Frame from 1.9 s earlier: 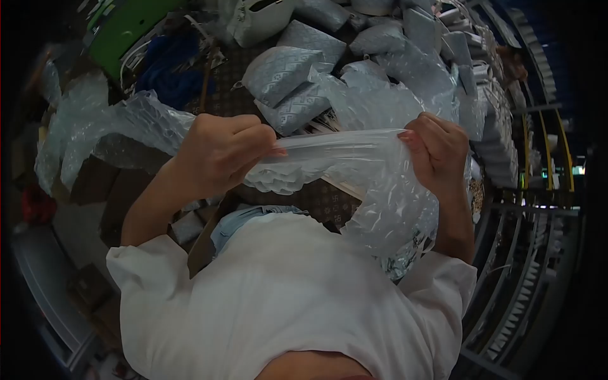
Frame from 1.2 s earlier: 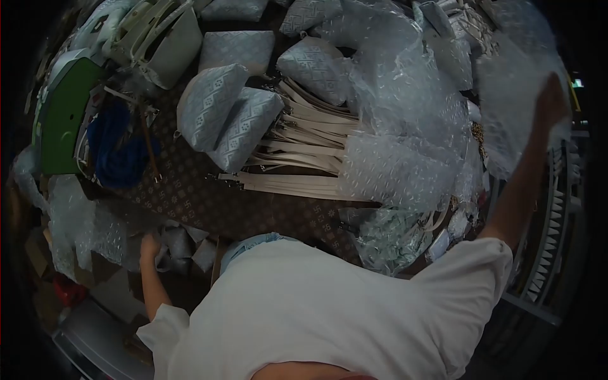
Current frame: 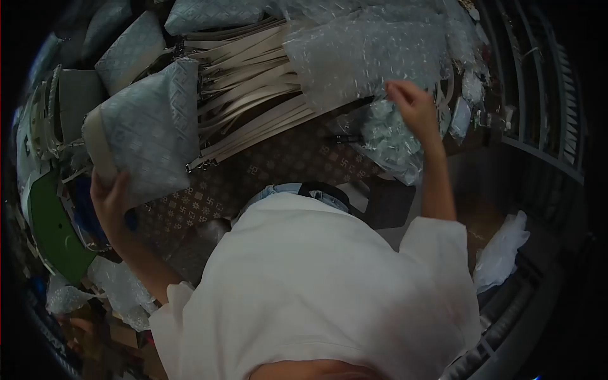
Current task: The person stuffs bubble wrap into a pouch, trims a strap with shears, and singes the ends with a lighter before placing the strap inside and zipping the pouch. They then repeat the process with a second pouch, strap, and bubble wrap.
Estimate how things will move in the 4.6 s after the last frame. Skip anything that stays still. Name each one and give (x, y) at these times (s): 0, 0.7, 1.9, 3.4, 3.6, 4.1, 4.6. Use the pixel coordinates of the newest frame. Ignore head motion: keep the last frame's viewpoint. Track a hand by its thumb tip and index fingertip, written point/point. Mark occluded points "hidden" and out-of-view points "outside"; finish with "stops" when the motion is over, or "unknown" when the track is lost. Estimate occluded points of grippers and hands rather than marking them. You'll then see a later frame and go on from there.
light blue patterned zip pouch: (144, 135) (290, 180) (297, 177) (286, 195) (291, 191) (305, 230) (305, 230)
small bubble wrap sheet: (361, 62) (361, 62) (361, 62) (361, 62) (361, 62) (383, 76) (288, 153)
left hand: (123, 173)/(115, 160) (301, 200)/(292, 167) (307, 204)/(301, 166) (235, 178)/(226, 160) (282, 189)/(279, 168) (241, 158)/(239, 142) (276, 185)/(261, 147)
right hand: (391, 90)/(388, 84) (403, 154)/(404, 154) (404, 114)/(410, 108) (255, 146)/(253, 138) (284, 85)/(285, 56) (351, 97)/(372, 58) (326, 120)/(312, 79)

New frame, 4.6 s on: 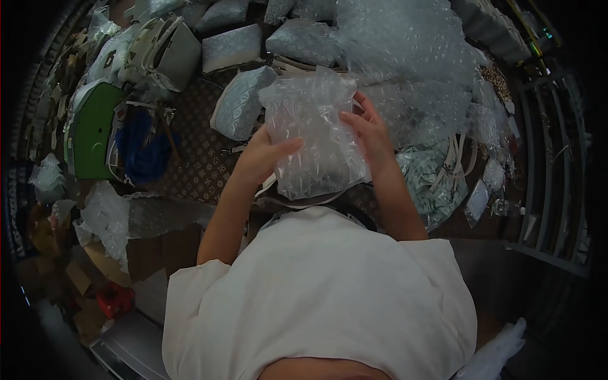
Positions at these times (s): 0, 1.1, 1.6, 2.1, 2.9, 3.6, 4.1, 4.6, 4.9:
light blue patterned zip pouch: (299, 199) (260, 199) (301, 170) (303, 169) (299, 163) (301, 156) (306, 167) (301, 173) (309, 174)
small bubble wrap sheet: (313, 133) (303, 174) (301, 196) (294, 194) (287, 166) (292, 160) (306, 171) (312, 185) (309, 187)
left hand: (297, 139)/(297, 122) (281, 207)/(261, 160) (285, 212)/(292, 188) (284, 202)/(293, 174) (299, 198)/(306, 190) (343, 202)/(336, 190) (285, 191)/(292, 180) (301, 202)/(301, 197) (291, 204)/(296, 197)
right hand: (345, 111)/(345, 92) (349, 179)/(332, 158) (336, 197)/(327, 190) (315, 192)/(314, 184) (321, 170)/(320, 166) (322, 164)/(319, 160) (326, 175)/(324, 171) (312, 167)/(313, 166) (319, 108)/(317, 106)

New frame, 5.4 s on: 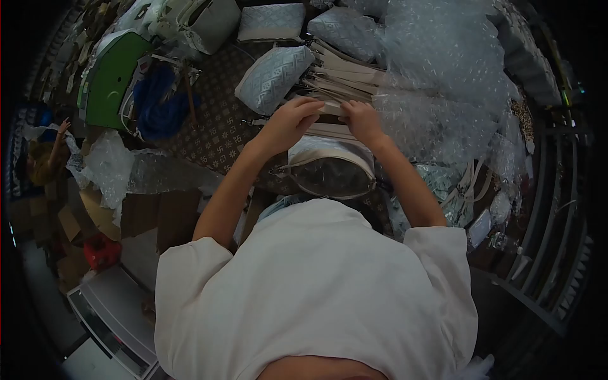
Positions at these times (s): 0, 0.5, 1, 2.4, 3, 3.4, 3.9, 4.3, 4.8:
beige strap with metal clasps: (331, 108) (350, 149) (349, 153) (280, 81) (318, 139) (311, 139) (301, 156) (299, 157) hidden
black thread snips: hidden hidden hidden hidden (385, 181) (416, 167) (316, 185) stops
left hand: (319, 120)/(325, 113) (298, 172)/(297, 179) (299, 172)/(292, 181) (237, 137)/(235, 150) (322, 163)/(335, 173) (298, 169)/(313, 177) (288, 190)/(305, 193) (288, 192)/(307, 193) unknown
right hand: (346, 115)/(347, 110) (396, 142)/(400, 133) (385, 152)/(391, 142) (392, 115)/(394, 109) (377, 186)/(383, 180) (407, 173)/(413, 170) (322, 197)/(321, 167) (323, 193)/(317, 168) (322, 196)/(319, 172)

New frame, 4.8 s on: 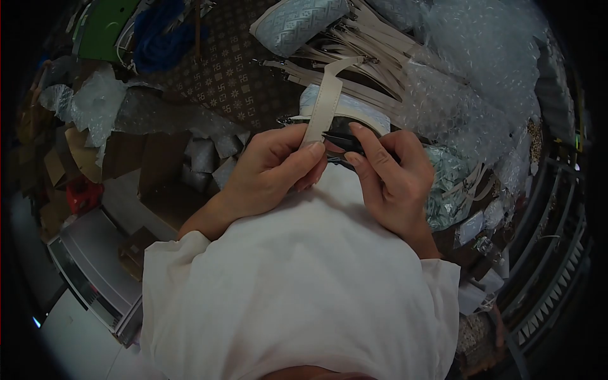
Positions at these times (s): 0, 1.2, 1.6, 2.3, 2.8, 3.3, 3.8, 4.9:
beige strap with metal clasps: hidden (326, 107) (328, 109) (364, 134) (314, 137) (342, 155) (356, 178) (353, 207)
black thread snips: (346, 141) (350, 136) (352, 137) hidden hidden hidden hidden (442, 152)
right hand: (353, 159)/(359, 130) (355, 154)/(364, 124) (356, 156)/(365, 126) (399, 128)/(416, 102) (362, 158)/(354, 142) (397, 144)/(399, 126) (385, 171)/(381, 155) (436, 146)/(434, 144)

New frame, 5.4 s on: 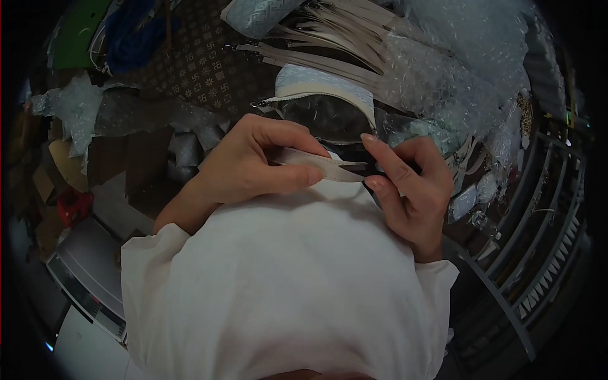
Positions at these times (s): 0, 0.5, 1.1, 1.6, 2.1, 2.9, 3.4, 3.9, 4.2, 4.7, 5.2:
beige strap with metal clasps: (331, 169) (322, 166) (326, 168) (344, 168) (336, 167) (353, 170) (358, 168) (339, 166) (352, 169) (383, 171) (433, 112)
black thread snips: (363, 169) (352, 166) (352, 165) (375, 156) (351, 166) (416, 129) (406, 137) (352, 166) (363, 156) (381, 132) (393, 116)
left hand: (315, 180)/(326, 165) (316, 178)/(319, 165) (319, 182)/(325, 168) (323, 179)/(334, 163) (322, 178)/(333, 162) (323, 179)/(336, 164) (326, 177)/(338, 162) (324, 176)/(334, 163) (329, 178)/(338, 164) (347, 167)/(359, 155) (452, 89)/(457, 97)
right hand: (364, 184)/(371, 140) (355, 181)/(360, 149) (359, 182)/(365, 153) (380, 175)/(395, 138) (363, 182)/(370, 149) (410, 136)/(415, 118) (407, 143)/(418, 119) (362, 180)/(371, 148) (371, 171)/(384, 141) (407, 137)/(405, 123) (417, 146)/(406, 140)

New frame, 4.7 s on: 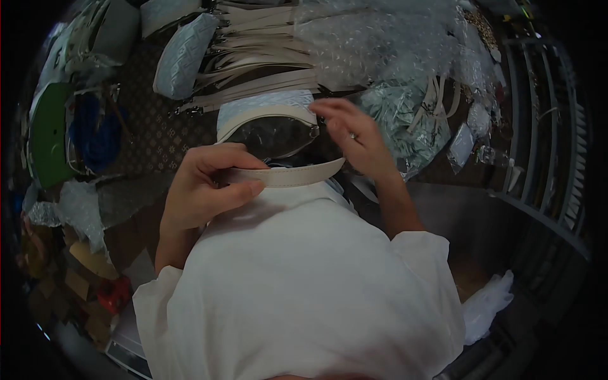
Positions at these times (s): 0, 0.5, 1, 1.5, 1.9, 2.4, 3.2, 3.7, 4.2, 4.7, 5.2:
beige strap with metal clasps: (295, 176) (299, 96) (349, 135) (356, 114) (357, 105) (360, 108) (364, 144) (293, 118) (88, 124) (103, 199) (133, 183)
black thread snips: (327, 123) (339, 101) (339, 101) (339, 101) (339, 101) (339, 101) (339, 101) (339, 101) hidden hidden hidden
clear plastic bag of green packets: (404, 123) (404, 123) (404, 123) (404, 123) (404, 123) (404, 123) (386, 117) (384, 122) (397, 123) (405, 126) (407, 131)
left hand: (253, 191)/(262, 174) (293, 62)/(319, 61) (345, 59)/(357, 79) (368, 102)/(376, 101) (365, 108)/(372, 117) (364, 108)/(379, 110) (375, 100)/(377, 109) unknown
right hand: (328, 123)/(324, 109) (310, 136)/(301, 135) (404, 119)/(405, 112) (415, 117)/(416, 113) (416, 118)/(416, 113) (414, 117)/(415, 113) (430, 124)/(441, 133) (436, 129)/(436, 128) (452, 122)/(453, 125) (391, 87)/(393, 91) (345, 86)/(348, 87)

